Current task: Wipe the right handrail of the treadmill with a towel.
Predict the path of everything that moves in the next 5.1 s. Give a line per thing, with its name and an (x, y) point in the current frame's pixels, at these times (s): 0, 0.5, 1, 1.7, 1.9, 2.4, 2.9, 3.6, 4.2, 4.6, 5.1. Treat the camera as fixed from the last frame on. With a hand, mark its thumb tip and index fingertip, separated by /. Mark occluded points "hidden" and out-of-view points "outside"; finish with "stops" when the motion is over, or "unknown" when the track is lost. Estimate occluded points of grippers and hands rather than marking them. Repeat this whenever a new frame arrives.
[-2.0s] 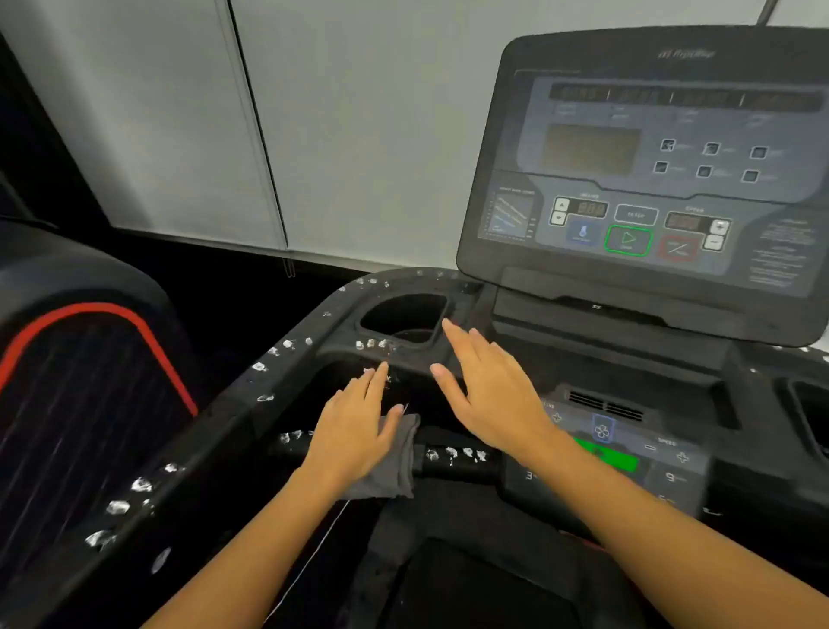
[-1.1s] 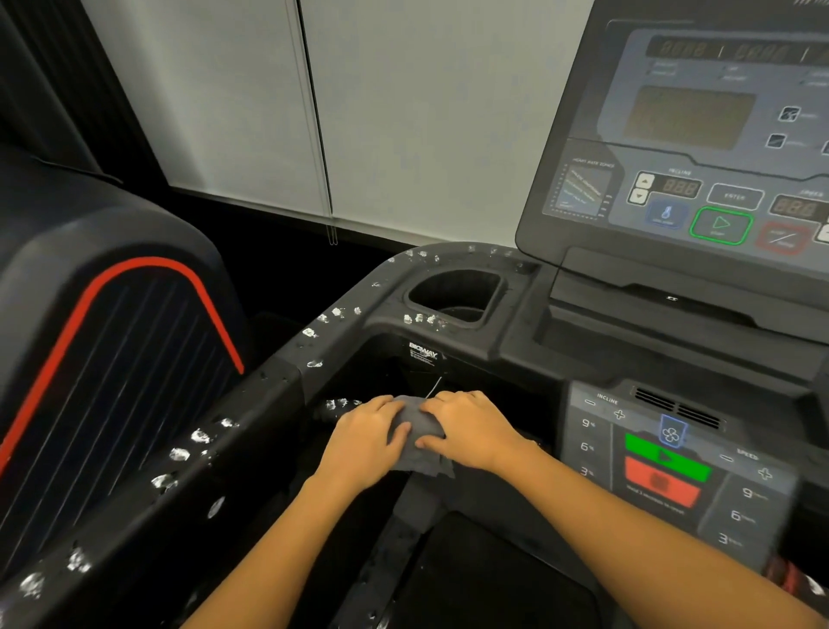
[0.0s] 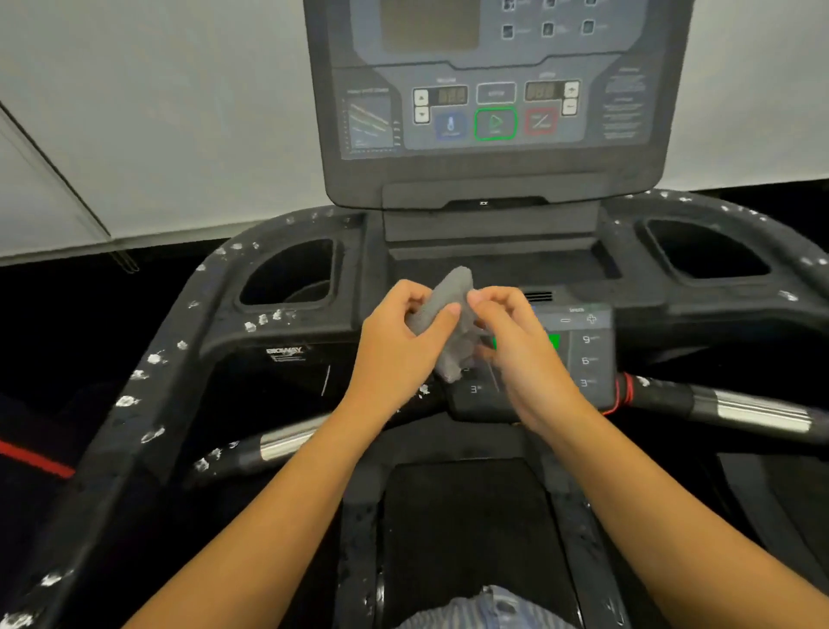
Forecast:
small gray towel: (451, 322) (643, 392) outside outside hidden hidden outside outside outside outside outside
left hand: (455, 306)/(441, 309) (664, 417)/(679, 401) outside outside outside outside outside outside outside outside outside
right hand: (465, 297)/(465, 305) (670, 365)/(609, 371) outside unknown

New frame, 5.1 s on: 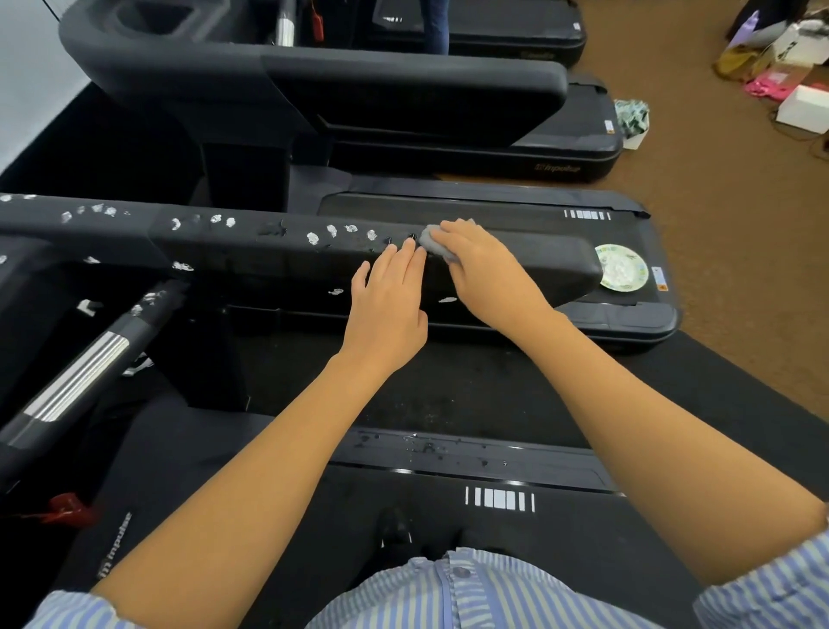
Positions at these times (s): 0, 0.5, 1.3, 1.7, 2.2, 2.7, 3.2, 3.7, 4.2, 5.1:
small gray towel: (438, 243) (446, 251) (408, 233) (441, 239) (453, 289) (439, 284) (437, 274) (408, 255) (393, 223) (346, 222)
left hand: (413, 303)/(417, 240) (462, 235)/(436, 198) (404, 259)/(417, 233) (441, 262)/(451, 236) (457, 305)/(477, 298) (437, 296)/(448, 298) (438, 295)/(455, 290) (391, 227)/(401, 212) (399, 245)/(405, 219) (348, 237)/(355, 220)
right hand: (451, 259)/(435, 229) (487, 197)/(407, 223) (488, 214)/(487, 256) (481, 225)/(475, 226) (484, 220)/(482, 248) (482, 221)/(484, 240) (481, 221)/(480, 234) (474, 223)/(475, 224) (471, 225)/(476, 225) (456, 226)/(471, 223)

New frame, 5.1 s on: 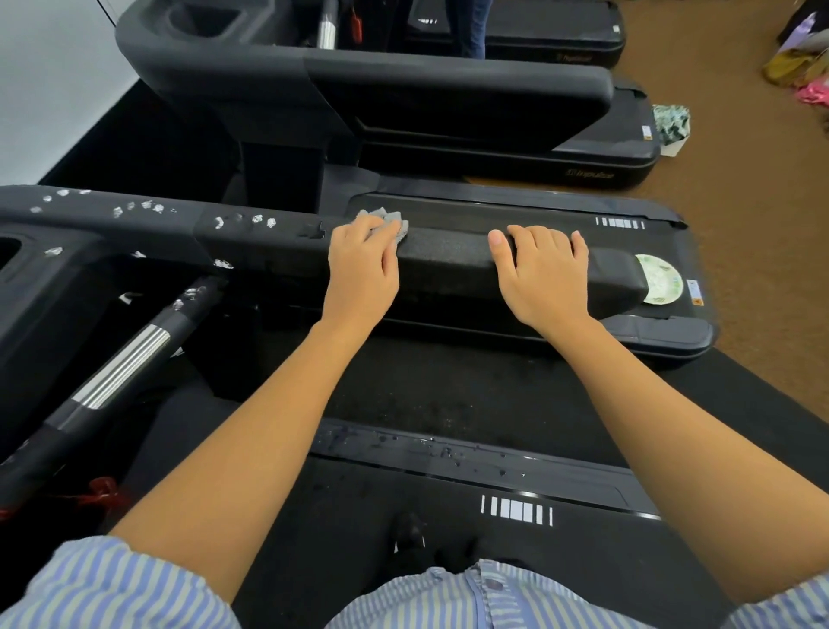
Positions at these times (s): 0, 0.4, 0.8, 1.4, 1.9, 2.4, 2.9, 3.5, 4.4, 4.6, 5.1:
small gray towel: (385, 227) (364, 222) (336, 226) (398, 305) (376, 272) (364, 289) (366, 297) (353, 247) (264, 217) (260, 218) (230, 208)
left hand: (386, 242)/(394, 225) (364, 232)/(365, 212) (331, 229)/(337, 212) (391, 285)/(385, 268) (303, 260)/(316, 247) (316, 242)/(323, 217) (313, 240)/(325, 218) (316, 235)/(325, 218) (280, 230)/(239, 189) (305, 235)/(285, 206) (246, 211)/(250, 195)
right hand: (498, 235)/(510, 232) (499, 238)/(512, 229) (498, 237)/(513, 228) (420, 257)/(422, 233) (391, 299)/(374, 259) (399, 315)/(354, 296) (398, 317)/(359, 305) (371, 275)/(338, 251) (303, 148)/(264, 190) (303, 153)/(306, 196) (292, 186)/(319, 228)

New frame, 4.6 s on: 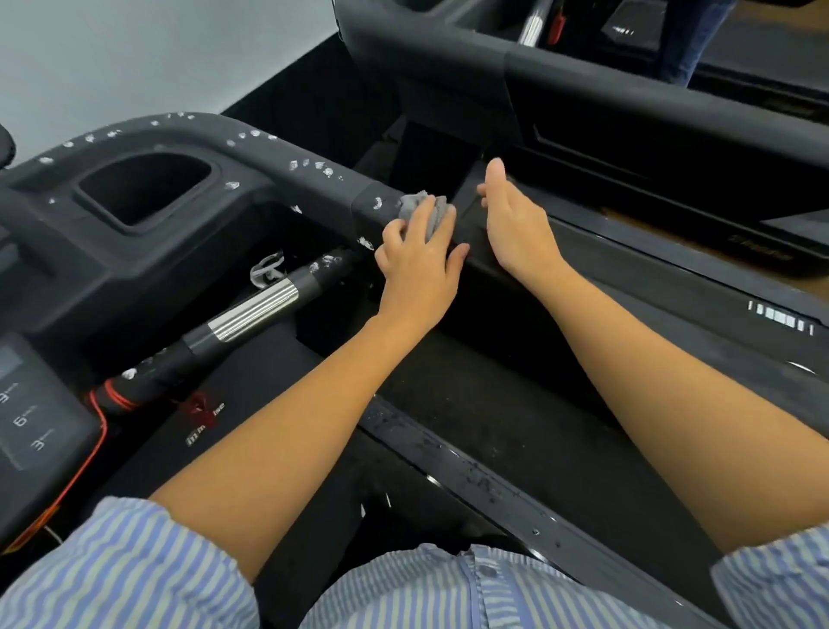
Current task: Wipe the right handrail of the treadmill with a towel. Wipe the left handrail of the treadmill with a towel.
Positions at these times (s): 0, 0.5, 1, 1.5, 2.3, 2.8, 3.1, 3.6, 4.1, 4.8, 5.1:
small gray towel: (421, 214) (394, 193) (375, 200) (386, 201) (382, 199) (385, 265) (329, 277) (325, 255) (324, 251) (311, 272) (329, 259)
left hand: (458, 244)/(448, 208) (408, 201)/(416, 185) (372, 197)/(381, 182) (383, 195)/(388, 180) (372, 203)/(380, 190) (385, 237)/(393, 223) (312, 237)/(324, 222) (273, 283)/(263, 252) (273, 287)/(271, 263) (275, 285)/(275, 270) (274, 286)/(271, 265)
right hand: (495, 164)/(472, 204) (467, 193)/(472, 241) (466, 198)/(479, 245) (465, 202)/(479, 247) (459, 207)/(473, 240) (397, 207)/(392, 201) (310, 235)/(314, 226) (317, 281)/(316, 240) (337, 285)/(316, 250) (322, 318)/(284, 275) (339, 302)/(315, 254)

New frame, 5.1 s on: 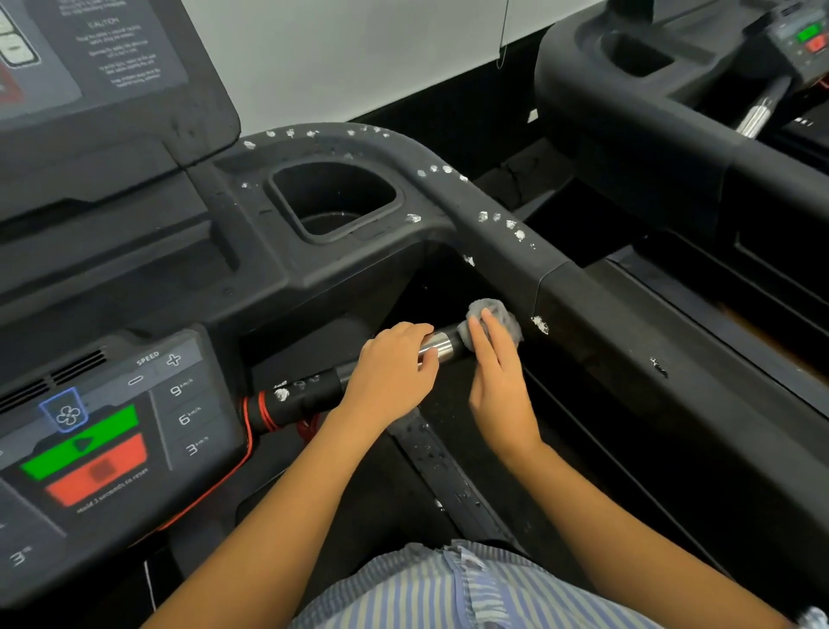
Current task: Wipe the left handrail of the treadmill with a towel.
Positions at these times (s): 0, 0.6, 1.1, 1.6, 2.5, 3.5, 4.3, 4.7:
small gray towel: (490, 323) (449, 327) (301, 371) (315, 379) (324, 378) (524, 322) (551, 342) (535, 323)
left hand: (436, 341)/(434, 314) (451, 332)/(431, 285) (316, 386)/(299, 341) (316, 402)/(321, 364) (314, 426)/(329, 367) (536, 324)/(522, 301) (560, 343)/(556, 320) (544, 323)/(538, 305)
right hand: (482, 368)/(478, 315) (451, 321)/(442, 292) (405, 327)/(343, 344) (403, 323)/(388, 336) (393, 358)/(384, 338) (592, 250)/(578, 289) (588, 253)/(575, 284) (592, 255)/(582, 289)

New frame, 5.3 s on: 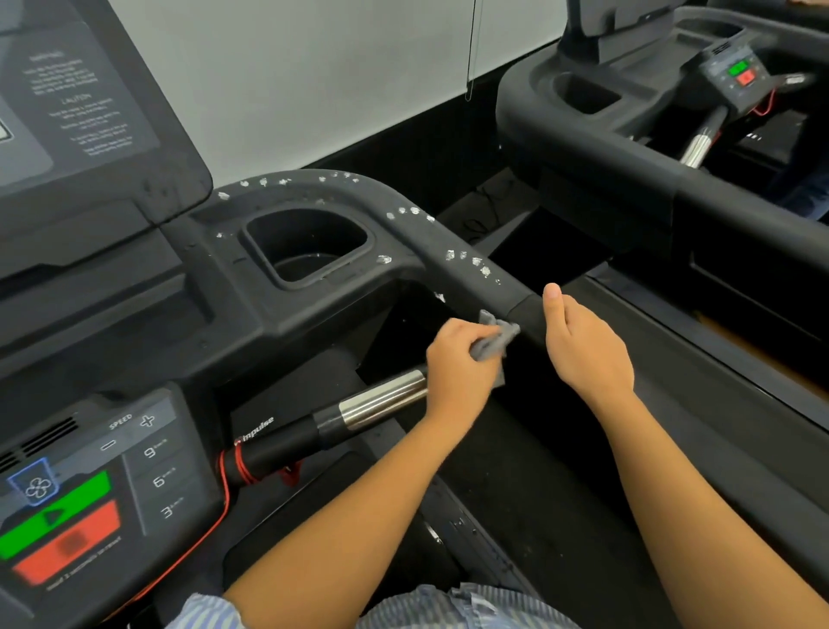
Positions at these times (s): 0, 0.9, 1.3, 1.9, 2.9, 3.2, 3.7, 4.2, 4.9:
small gray towel: (492, 341) (438, 302) (425, 292) (473, 263) (471, 271) (448, 248) (447, 246) (453, 249) (377, 239)
left hand: (505, 337)/(499, 326) (447, 300)/(444, 285) (428, 286)/(424, 271) (451, 241)/(487, 231) (434, 299)/(430, 249) (433, 301)/(431, 247) (432, 299)/(431, 247) (442, 279)/(425, 247) (387, 259)/(366, 220)
right hand: (550, 288)/(551, 335) (553, 232)/(524, 263) (533, 224)/(502, 254) (469, 252)/(471, 215) (470, 275)/(463, 243) (446, 262)/(444, 235) (444, 259)/(440, 230) (453, 242)/(450, 217) (442, 185)/(423, 202)

